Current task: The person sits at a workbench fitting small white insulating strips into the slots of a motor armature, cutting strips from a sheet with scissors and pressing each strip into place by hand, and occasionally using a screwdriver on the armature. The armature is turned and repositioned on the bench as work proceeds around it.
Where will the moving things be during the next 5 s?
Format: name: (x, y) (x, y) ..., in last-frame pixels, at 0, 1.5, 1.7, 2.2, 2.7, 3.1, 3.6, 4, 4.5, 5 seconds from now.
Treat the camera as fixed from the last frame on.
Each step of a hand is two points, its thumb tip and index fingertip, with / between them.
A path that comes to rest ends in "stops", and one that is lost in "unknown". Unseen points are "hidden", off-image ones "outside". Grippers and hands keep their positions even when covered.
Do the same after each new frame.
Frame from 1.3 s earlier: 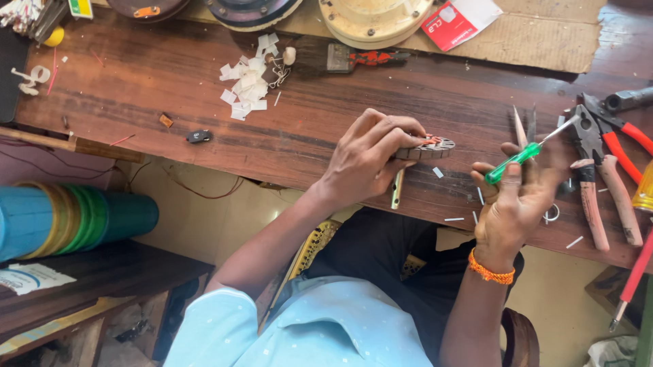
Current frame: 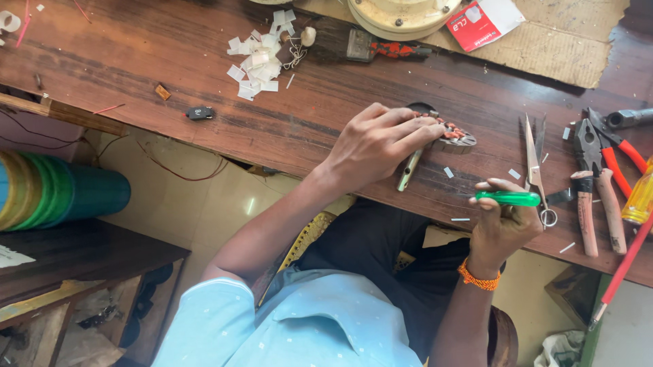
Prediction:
motor armature with copper windings: (441, 135) (447, 136) (445, 134) (444, 136) (436, 142) (436, 147) (446, 142) (429, 132) stops
green-handled screwdriver: (503, 199) (477, 193) (463, 194) (522, 160) (497, 121) stops
steel scissors: (535, 173) (535, 173) (535, 173) (535, 173) (535, 173) (535, 173) (535, 173) (533, 176) (535, 189) (532, 200)
small white insulating strip: hidden hidden hidden hidden hidden hidden hidden hidden (253, 90) (241, 96)
left hand: (418, 145)/(440, 125) (424, 155)/(457, 130) (425, 155)/(458, 131) (426, 156)/(451, 111) (416, 161)/(432, 138) (411, 163)/(430, 143) (434, 165)/(442, 130) (273, 108)/(258, 80) (226, 90)/(250, 75) (244, 114)/(235, 93)
right hand: (485, 186)/(496, 181) (451, 179)/(473, 180) (444, 178)/(465, 179) (508, 161)/(521, 157) (446, 167)/(445, 124) (430, 168)/(437, 124) (445, 158)/(462, 117) (534, 211)/(537, 205) (536, 207)/(537, 200) (540, 203)/(537, 197)

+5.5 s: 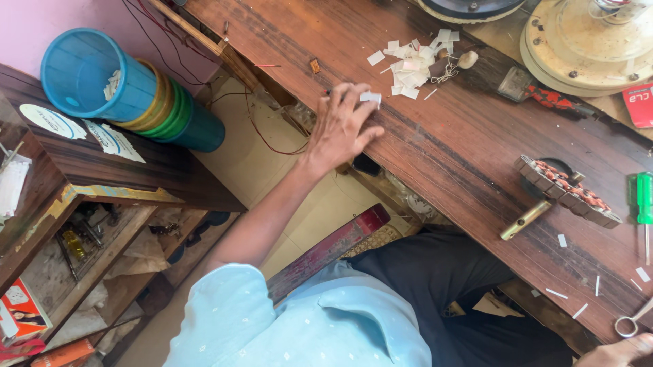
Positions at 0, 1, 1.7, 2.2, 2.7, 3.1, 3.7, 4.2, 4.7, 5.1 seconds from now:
steel scissors: (643, 311) hidden (592, 364) (517, 302) (522, 296) (525, 304) outside outside stops
small white insulating strip: (366, 97) (363, 148) (515, 269) (535, 265) (537, 264) (544, 271) (514, 280) (510, 286) (517, 278) (514, 265)
small white insulating strip: (374, 100) (386, 130) stops
left hand: (381, 136)/(374, 106) (357, 150)/(359, 149) (503, 256)/(519, 255) (543, 258)/(545, 257) (544, 255)/(543, 258) (550, 261)/(547, 265) (506, 271)/(518, 269) (506, 278)/(511, 276) (509, 275)/(517, 270) (502, 261)/(511, 256)

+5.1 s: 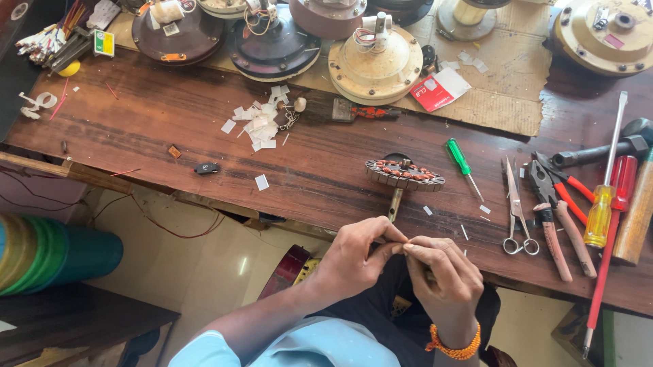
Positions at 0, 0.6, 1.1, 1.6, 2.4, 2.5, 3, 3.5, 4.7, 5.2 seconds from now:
motor armature with copper windings: (404, 174) (404, 174) (404, 174) (404, 174) (404, 174) (404, 174) (404, 174) (404, 174) (419, 173) (417, 170)
small white insulating strip: (406, 246) (410, 237) (429, 244) (418, 235) (396, 224) (393, 226) (381, 228) (386, 247) (429, 197) (424, 191)
left hand: (396, 248)/(399, 240) (403, 241)/(400, 233) (420, 244)/(424, 234) (410, 242)/(412, 232) (388, 228)/(388, 225) (384, 226)/(385, 221) (375, 229)/(376, 220) (382, 257)/(388, 245) (409, 180)/(430, 153) (409, 180)/(424, 155)
right hand: (407, 246)/(414, 245) (412, 239)/(416, 230) (434, 247)/(437, 235) (418, 233)/(427, 231) (396, 228)/(403, 225) (398, 229)/(400, 220) (382, 229)/(388, 222) (396, 246)/(392, 244) (434, 193)/(442, 197) (426, 188)/(433, 190)

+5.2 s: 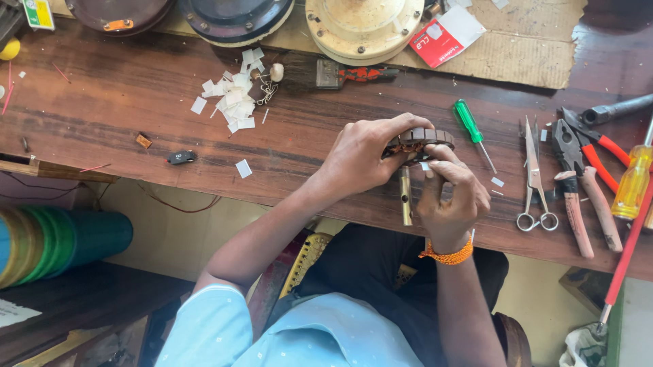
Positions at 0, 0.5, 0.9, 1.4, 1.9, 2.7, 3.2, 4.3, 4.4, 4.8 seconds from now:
motor armature with copper windings: (418, 145) (418, 146) (422, 139) (418, 139) (415, 143) (422, 147) (430, 146) (422, 165) (421, 167) (414, 164)
small white insulating strip: (426, 165) (434, 177) (471, 161) (436, 148) (433, 144) (429, 155) (436, 154) (424, 171) (424, 171) (417, 171)
left hand: (410, 153)/(426, 124) (414, 152)/(428, 129) (424, 145)/(428, 120) (422, 145)/(428, 121) (425, 150)/(432, 120) (420, 160)/(432, 146) (426, 159)/(429, 148) (415, 182)/(434, 154) (416, 181)/(430, 151) (415, 177)/(406, 146)
right hand: (429, 161)/(437, 164) (436, 169)/(442, 170) (469, 159)/(476, 159) (447, 144)/(443, 139) (442, 147)/(447, 137) (443, 160)/(441, 156) (447, 160)/(445, 157) (428, 171)/(445, 139) (428, 172)/(437, 136) (415, 175)/(433, 134)

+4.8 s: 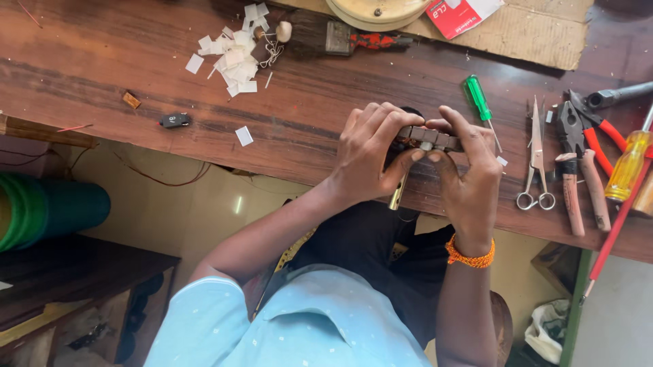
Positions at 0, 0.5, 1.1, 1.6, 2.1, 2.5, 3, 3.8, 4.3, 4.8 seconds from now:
motor armature with copper windings: (426, 138) (424, 145) (419, 155) (412, 157) (418, 155) (429, 134) (427, 126) (425, 133) (417, 124) (417, 124)
small white insulating strip: (244, 136) (244, 136) (244, 136) (244, 136) (244, 136) (244, 136) (244, 136) (244, 136) (253, 140) (261, 143)
left hand: (423, 152)/(418, 119) (413, 161)/(416, 130) (417, 176)/(413, 149) (412, 182)/(409, 160) (412, 177)/(412, 150) (397, 150)/(420, 124) (396, 150)/(429, 121) (406, 152)/(433, 135) (302, 117)/(291, 98) (268, 174)/(261, 140)
right hand: (422, 151)/(445, 109) (423, 152)/(451, 111) (419, 171)/(447, 136) (415, 178)/(430, 164) (423, 170)/(434, 156) (445, 141)/(450, 123) (430, 168)/(452, 151) (445, 180)/(428, 154) (488, 185)/(485, 157) (532, 198)/(534, 189)

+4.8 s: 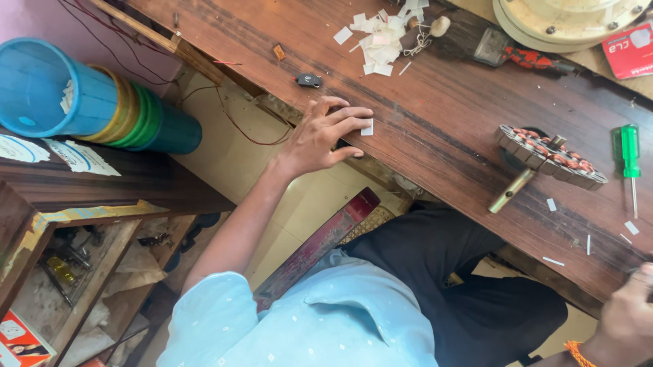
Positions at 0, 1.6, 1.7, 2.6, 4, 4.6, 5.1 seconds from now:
steel scissors: hidden (631, 264) (634, 260) outside (499, 259) outside outside
small white insulating strip: (367, 126) (384, 117) (394, 92) (392, 83) stops
small white insulating strip: hidden hidden hidden outside (513, 223) (505, 210) (505, 234)
left hand: (359, 158)/(367, 124) (400, 160)/(385, 113) (407, 124)/(391, 77) outside (512, 215)/(514, 216) (492, 209)/(506, 198) (496, 229)/(500, 227)
right hand: (636, 287)/(642, 278) (638, 271)/(635, 277) (639, 273)/(639, 274) (616, 283)/(630, 276) (449, 307)/(451, 272) (617, 309)/outside (534, 249)/(544, 223)

